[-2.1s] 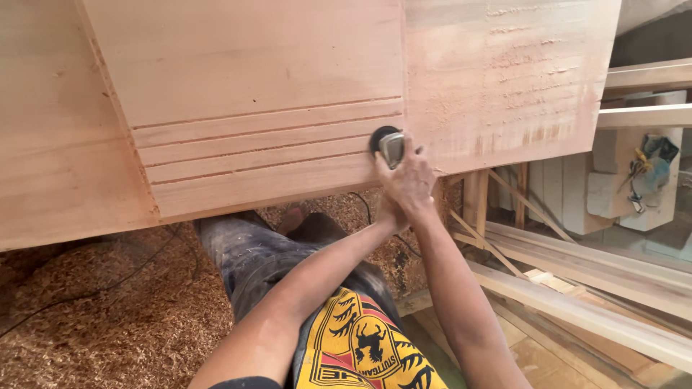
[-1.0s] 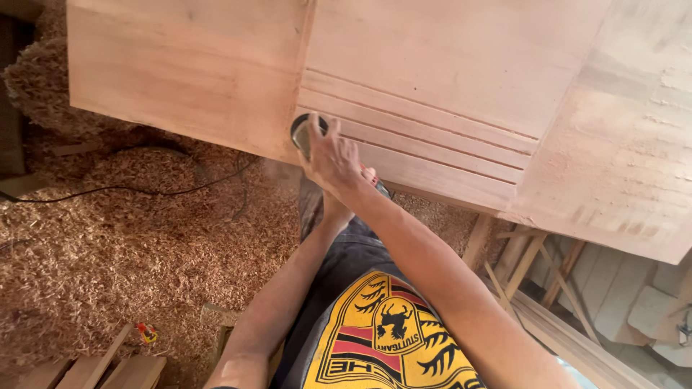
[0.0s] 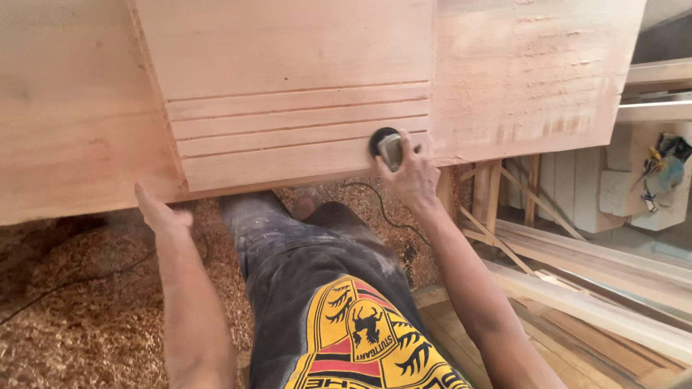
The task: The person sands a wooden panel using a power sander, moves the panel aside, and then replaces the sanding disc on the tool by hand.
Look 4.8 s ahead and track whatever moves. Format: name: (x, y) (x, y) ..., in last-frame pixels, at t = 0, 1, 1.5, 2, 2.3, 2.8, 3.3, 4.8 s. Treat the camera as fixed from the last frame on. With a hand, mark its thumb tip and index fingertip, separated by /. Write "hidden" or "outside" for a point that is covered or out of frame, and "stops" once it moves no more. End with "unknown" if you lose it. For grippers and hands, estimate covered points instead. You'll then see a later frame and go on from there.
red angle grinder sander: (402, 164) (244, 201) (186, 214) (303, 195) (383, 189) (436, 178) (282, 212) (103, 214)
left hand: (138, 180)/(148, 189) (117, 194)/(147, 172) (116, 189)/(153, 167) (156, 178)/(174, 172) (174, 176)/(169, 172) (186, 181)/(167, 169) (164, 173)/(169, 171) (148, 238)/(167, 225)
right hand: (380, 162)/(401, 129) (228, 187)/(239, 144) (181, 208)/(187, 162) (292, 190)/(314, 151) (361, 185)/(387, 152) (410, 168)/(441, 146) (252, 193)/(272, 152) (54, 174)/(86, 126)

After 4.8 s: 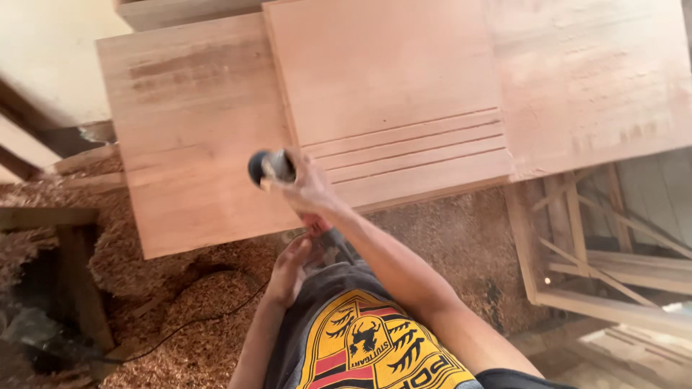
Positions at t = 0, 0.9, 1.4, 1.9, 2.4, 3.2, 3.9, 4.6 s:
red angle grinder sander: (303, 203) (275, 195) (264, 192) (239, 163) (228, 146) (236, 133) stops
grooved wooden panel: (389, 97) (389, 97) (389, 97) (389, 97) (389, 97) (389, 97) (368, 77) outside
worn round sanding disc: (257, 169) (244, 150) (230, 153) (224, 126) (211, 109) (214, 102) stops
left hand: (305, 240)/(313, 233) (279, 259)/(289, 242) (285, 228)/(277, 211) (266, 190)/(245, 186) (255, 173)/(225, 170) (312, 159)/(284, 150) (337, 60)/(324, 85) outside
right hand: (265, 184)/(279, 154) (255, 153)/(275, 141) (261, 171)/(265, 164) (352, 215)/(354, 209) (406, 237)/(406, 235) (477, 180)/(483, 182) (451, 137)/(473, 131) outside

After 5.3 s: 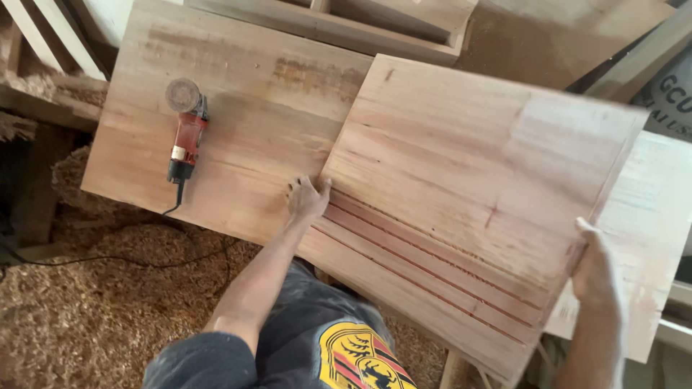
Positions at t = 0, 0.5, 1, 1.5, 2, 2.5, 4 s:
red angle grinder sander: (188, 135) (188, 135) (188, 135) (186, 129) (185, 205) (202, 204) (221, 207)
grooved wooden panel: (465, 205) (397, 175) (369, 163) stops
worn round sanding disc: (183, 95) (183, 95) (183, 95) (183, 95) (193, 165) (203, 159) (228, 168)
left hand: (330, 183)/(314, 176) (294, 180)/(271, 173) (242, 197)/(244, 201) (203, 146)/(182, 134) (174, 229)/(215, 210) (190, 232)/(220, 206) (219, 236)/(217, 210)
right hand: (581, 221)/(579, 232) (491, 186)/(495, 197) (345, 209)/(350, 212) (224, 215)/(232, 211) (200, 165)/(203, 148) (213, 172)/(216, 161) (233, 194)/(238, 174)

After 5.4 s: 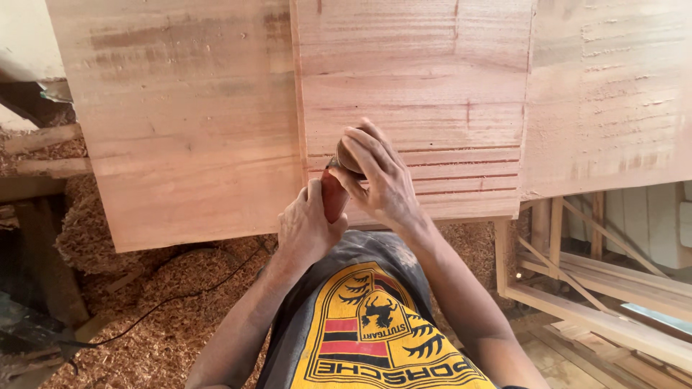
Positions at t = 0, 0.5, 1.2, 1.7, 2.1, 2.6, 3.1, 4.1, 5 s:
red angle grinder sander: (333, 194) (321, 190) (287, 194) (257, 204) (248, 227) (234, 222) (252, 231) (274, 211) (312, 265)
worn round sanding disc: (353, 153) (359, 156) (381, 140) (362, 134) (354, 147) (329, 141) (332, 117) (277, 53) (277, 53)
left hand: (339, 215)/(320, 188) (349, 202)/(336, 177) (349, 177)/(327, 133) (338, 182)/(290, 129) (320, 197)/(286, 143) (299, 189)/(275, 143) (278, 196)/(292, 162) (268, 190)/(314, 169) (317, 213)/(321, 196)
right hand: (334, 174)/(346, 144) (360, 154)/(354, 148) (394, 133)/(376, 129) (350, 168)/(349, 141) (353, 151)/(350, 144) (316, 165)/(312, 145) (340, 99)/(331, 92) (291, 159)/(307, 158) (316, 157)/(310, 156)

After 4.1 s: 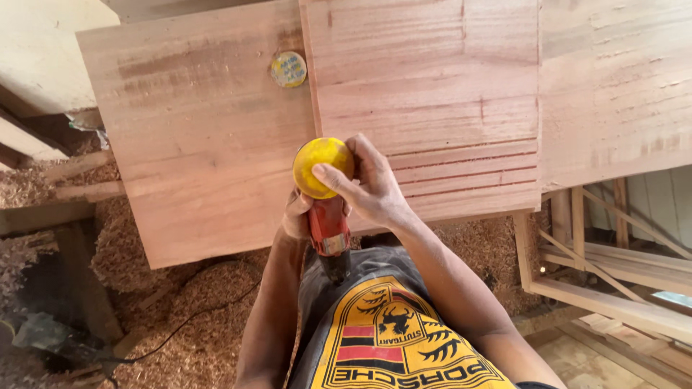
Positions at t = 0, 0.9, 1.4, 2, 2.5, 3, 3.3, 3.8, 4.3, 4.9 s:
red angle grinder sander: (328, 214) (362, 264) (532, 263) (585, 223) (507, 166) (460, 168) (446, 203) (416, 258) hidden hidden
left hand: (301, 199)/(341, 175) (348, 217)/(349, 201) (438, 226)/(431, 204) (477, 194)/(472, 167) (403, 255)/(389, 248) (356, 349)/(354, 352) (321, 358)/(314, 352) outside outside outside
right hand: (323, 167)/(336, 165) (345, 163)/(337, 163) (454, 154)/(439, 162) (481, 233)/(467, 204) (458, 182)/(470, 160) (446, 185)/(468, 152) (426, 202)/(451, 173) (297, 363)/(288, 336) (148, 378)/(144, 369) outside

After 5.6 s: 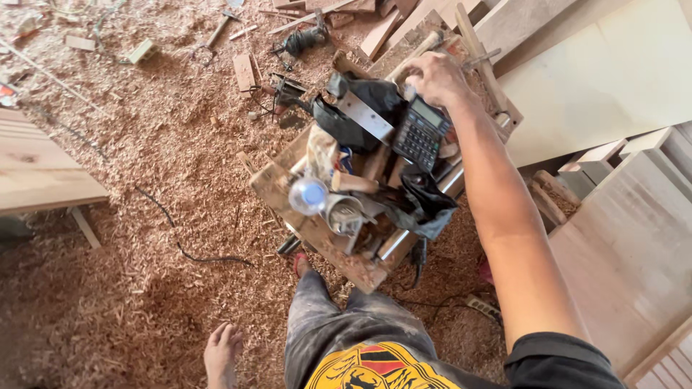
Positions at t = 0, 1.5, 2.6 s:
white-backed sandpaper piece: hidden (377, 264) (193, 347)
left hand: (229, 319)/(228, 314) (304, 324)/(303, 309) (178, 306)/(195, 322)
right hand: (410, 82)/(406, 76) (362, 255)/(374, 255) (192, 373)/(192, 350)

